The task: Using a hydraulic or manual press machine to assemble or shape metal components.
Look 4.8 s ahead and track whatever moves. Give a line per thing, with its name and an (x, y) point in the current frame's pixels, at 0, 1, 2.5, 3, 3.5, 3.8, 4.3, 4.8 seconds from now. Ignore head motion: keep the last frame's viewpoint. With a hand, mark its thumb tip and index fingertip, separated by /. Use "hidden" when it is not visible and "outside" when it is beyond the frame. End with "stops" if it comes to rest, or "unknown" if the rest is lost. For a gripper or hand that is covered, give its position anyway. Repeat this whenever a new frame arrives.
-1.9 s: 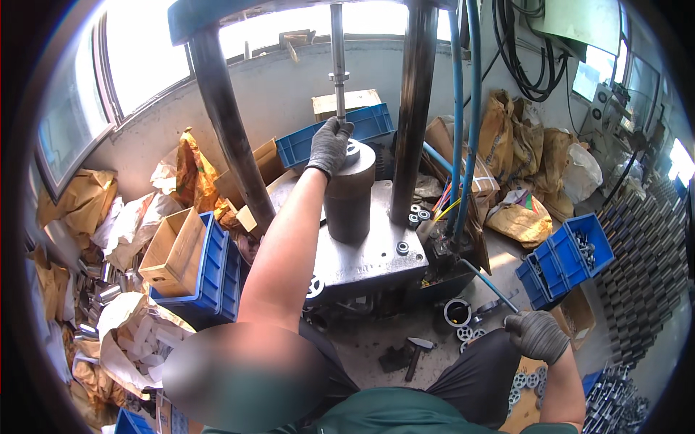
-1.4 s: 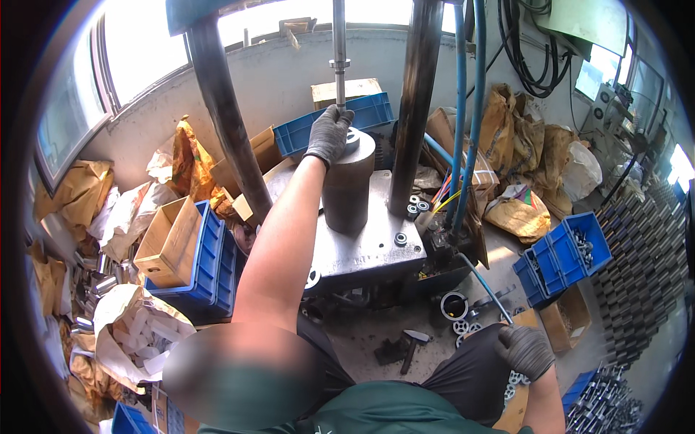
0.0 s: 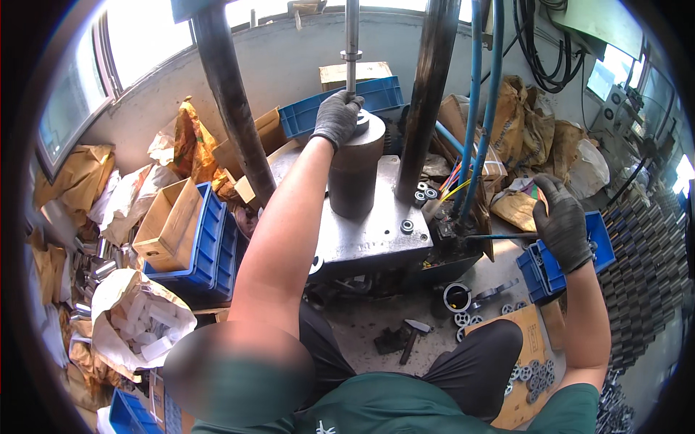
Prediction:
blue press lever with ball knob: (510, 235) (497, 281) (496, 277) (497, 277) (497, 276) (499, 273) (509, 247) (507, 212)
steel sleeve tube: (352, 22) (351, 33) (351, 51) (351, 51) (351, 53) (351, 53) (352, 52) (351, 46)
steel shaft with spoked wheel: (351, 87) (351, 92) (351, 101) stops
left hand: (361, 99)/(358, 102) (360, 103)/(356, 106) (349, 97)/(357, 102) (348, 97)/(357, 104) (349, 99)/(355, 105) (349, 99)/(355, 106) (353, 97)/(356, 101) (346, 81)/(350, 91)
right hand: (542, 202)/(539, 178) (511, 337)/(507, 329) (512, 329)/(510, 321) (515, 328)/(511, 317) (516, 329)/(512, 320) (520, 320)/(515, 311) (548, 223)/(548, 217) (519, 138)/(535, 152)

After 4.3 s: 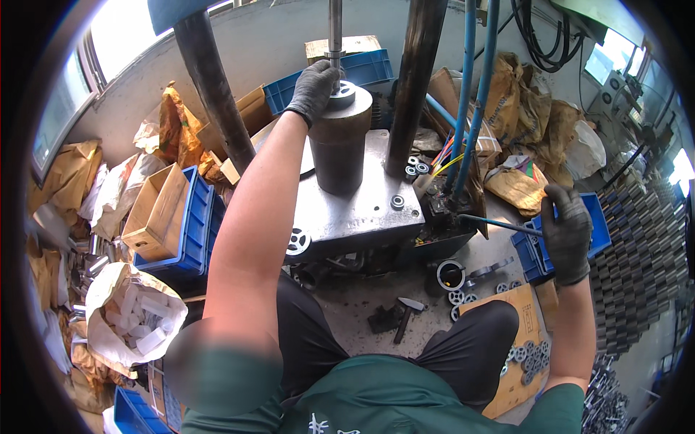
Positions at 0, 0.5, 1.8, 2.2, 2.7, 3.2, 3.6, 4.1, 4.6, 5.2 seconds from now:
blue press lever with ball knob: (505, 225) (503, 189) (508, 219) (515, 250) (515, 250) (515, 250) (515, 250) (515, 250) (515, 226) (504, 199)
steel sleeve tube: (336, 23) (334, 16) (334, 11) (334, 11) (334, 11) (329, 13) outside outside outside outside
steel shaft with spoked wheel: (336, 74) (333, 74) (340, 77) (340, 77) (340, 77) (333, 80) (315, 64) (333, 61) (340, 54) (350, 47)
small ball bearing: (397, 202) (397, 202) (394, 212) (400, 245) (424, 245) (416, 228) (394, 172) (361, 97) (357, 98) (354, 97)
left hand: (338, 70)/(343, 74) (331, 53)/(336, 64) (392, 233)/(394, 213) (399, 248)/(396, 239) (353, 141)/(352, 127) (328, 48)/(331, 62) (288, 33)/(304, 49) (299, 25)/(320, 41) (304, 19)/(328, 36) (332, 5)/(346, 29)
right hand: (546, 201)/(546, 195) (515, 111)/(532, 127) (535, 179)/(543, 159) (437, 283)/(439, 263) (419, 260)/(422, 248) (409, 238)/(412, 231) (360, 117)/(360, 111) (446, 232)/(445, 222) (534, 210)/(536, 197) (526, 153)/(525, 141)

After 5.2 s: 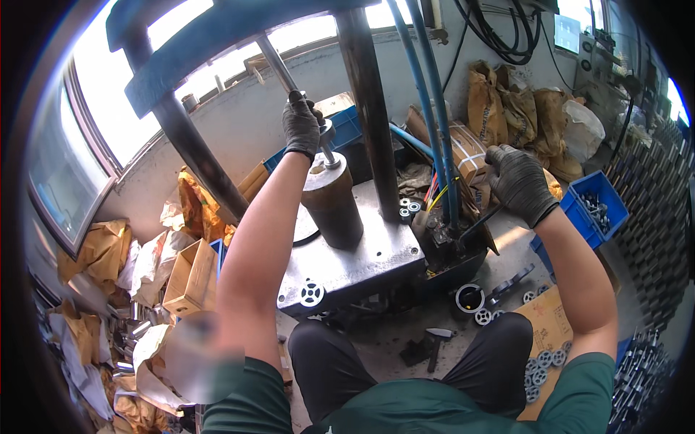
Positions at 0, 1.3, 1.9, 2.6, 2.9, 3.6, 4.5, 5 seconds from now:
blue press lever with ball knob: (485, 218) (495, 263) (492, 270) (492, 274) (489, 238) (492, 276) (492, 272) (490, 268)
steel sleeve tube: (276, 64) (294, 58) (298, 57) (299, 61) (300, 62) (297, 57) (299, 60) (302, 64)
left hand: (288, 89)/(308, 104) (304, 82)/(323, 99) stops
right hand: (492, 168)/(490, 156) (516, 301)/(509, 285) (517, 323)/(511, 309) (518, 328)/(517, 322) (507, 207)/(505, 193) (509, 332)/(510, 325) (513, 322)/(506, 309) (512, 306)/(507, 295)

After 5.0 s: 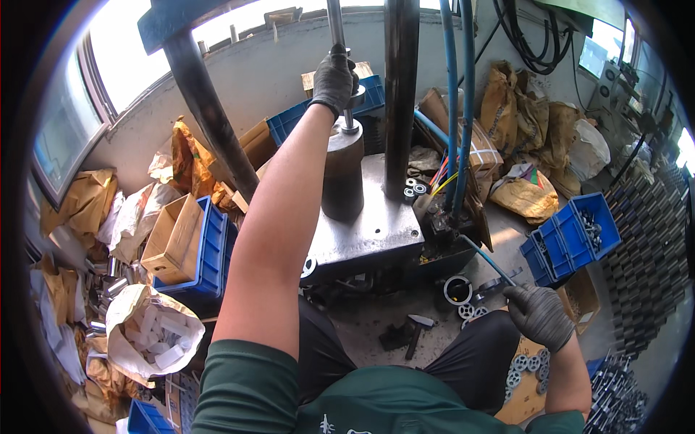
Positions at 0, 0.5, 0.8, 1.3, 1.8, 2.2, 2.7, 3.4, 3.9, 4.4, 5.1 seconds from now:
blue press lever with ball knob: (492, 264) (497, 210) (498, 213) (492, 250) (499, 256) stops
steel sleeve tube: (335, 22) (334, 24) (297, 38) (312, 217) stops
steel shaft with spoked wheel: (345, 89) (346, 89) (351, 107) (359, 239) (392, 276) (408, 298) (504, 323) outside outside outside hidden
small ball bearing: (350, 128) (349, 128) (370, 144) (400, 260) (434, 314) (457, 339) (488, 374) outside hidden hidden hidden
left hand: (336, 44)/(352, 65) (337, 45)/(351, 65) (320, 73)/(345, 87) (325, 222)/(343, 221) (361, 249)/(384, 258) (395, 273)/(417, 288) (394, 290)/(397, 288) (384, 316)/(388, 310) (374, 316)/(376, 310) (372, 319)/(376, 313) (389, 301)/(390, 300)
right hand: (511, 306)/(507, 293) (515, 149)/(514, 123) (520, 157)/(521, 133) (527, 247)/(530, 227) (522, 281)/(538, 263) (423, 307)/(410, 305) (518, 352)/(496, 331) outside outside outside outside

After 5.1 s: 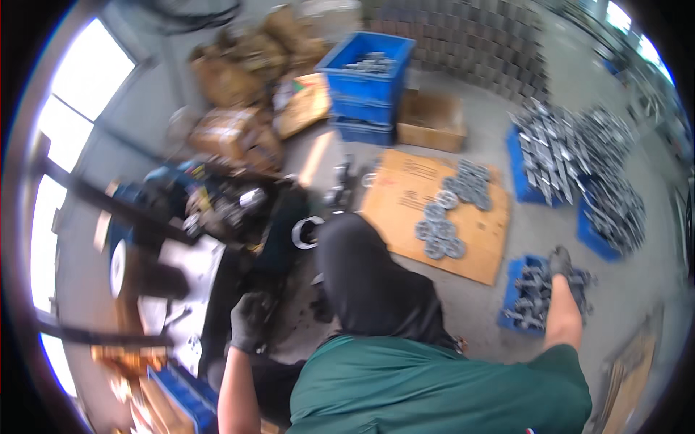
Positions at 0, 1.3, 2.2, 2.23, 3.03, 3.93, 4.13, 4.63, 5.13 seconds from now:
stepped steel shaft: hidden hidden hidden hidden hidden outside (152, 419) (150, 352) (148, 360)
left hand: (259, 305)/(261, 303) outside outside outside outside outside (182, 411)/(175, 401) (195, 336)/(186, 332) (218, 337)/(186, 333)
right hand: (553, 251)/(557, 246) (310, 221)/(315, 214) (315, 210)/(317, 208) (315, 210)/(317, 208) (316, 207)/(317, 204) (296, 250)/(298, 250) (277, 267)/(275, 264) (155, 348)/(141, 328) (159, 344)/(157, 337)

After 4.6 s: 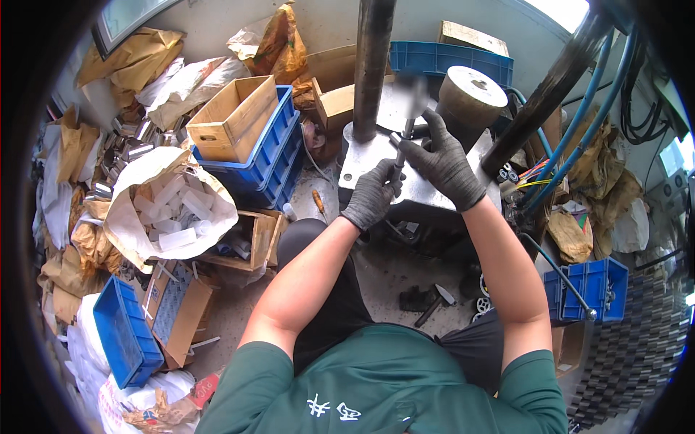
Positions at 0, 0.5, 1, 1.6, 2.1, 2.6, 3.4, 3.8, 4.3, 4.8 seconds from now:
stepped steel shaft: (406, 141) (405, 143) (468, 208) (493, 234) (498, 94) (498, 29) (496, 48) stops
spoked metal wheel: (395, 186) (403, 198) (410, 211) (454, 248) (497, 143) (473, 77) (480, 79) stops
left hand: (399, 185)/(400, 172) (398, 213)/(391, 166) (413, 209)/(423, 186) (454, 255)/(465, 233) (482, 159)/(500, 126) (474, 86)/(462, 65) (347, 165)/(345, 167) (254, 286)/(254, 282) (250, 244)/(248, 240) (182, 275)/(175, 272)
right hand: (403, 145)/(415, 116) (400, 146)/(404, 139) (470, 207)/(471, 204) (476, 238)/(488, 229) (498, 242)/(507, 221) (479, 251)/(482, 232) (471, 270)/(469, 256) (491, 274)/(487, 266) (492, 281)/(490, 279) (494, 280)/(495, 280)

